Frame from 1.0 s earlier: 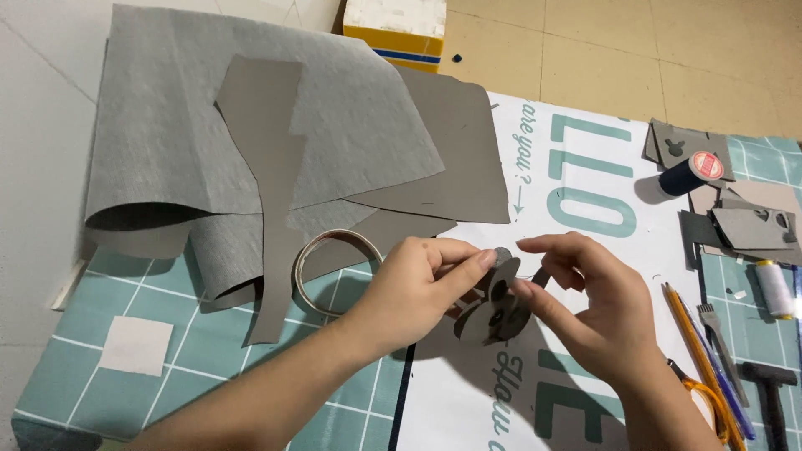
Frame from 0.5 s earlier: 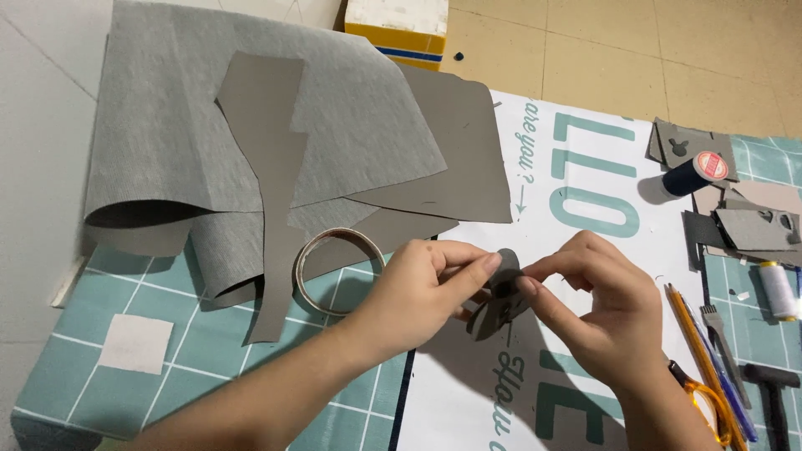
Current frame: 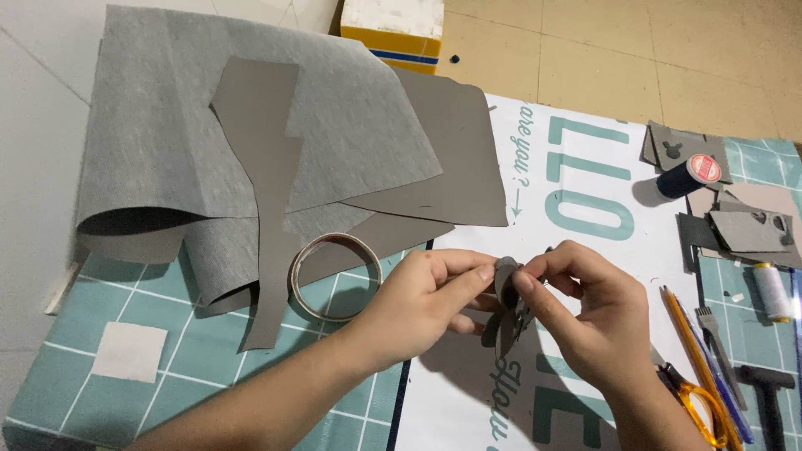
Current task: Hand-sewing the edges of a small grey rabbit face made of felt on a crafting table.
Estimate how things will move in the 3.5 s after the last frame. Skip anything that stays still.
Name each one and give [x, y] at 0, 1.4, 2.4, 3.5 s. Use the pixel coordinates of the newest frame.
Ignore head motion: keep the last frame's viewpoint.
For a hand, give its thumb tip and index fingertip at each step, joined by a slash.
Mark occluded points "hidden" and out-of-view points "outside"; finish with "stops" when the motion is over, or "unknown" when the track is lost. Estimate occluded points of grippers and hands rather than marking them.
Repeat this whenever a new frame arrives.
grey felt rabbit face: [508, 307] [509, 306] [527, 281] [504, 281]
left hand: [493, 269]/[520, 277] [495, 269]/[502, 292] [512, 297]/[501, 282] [480, 249]/[477, 259]
right hand: [523, 276]/[530, 289] [518, 275]/[516, 271] [530, 270]/[532, 284] [565, 249]/[554, 250]

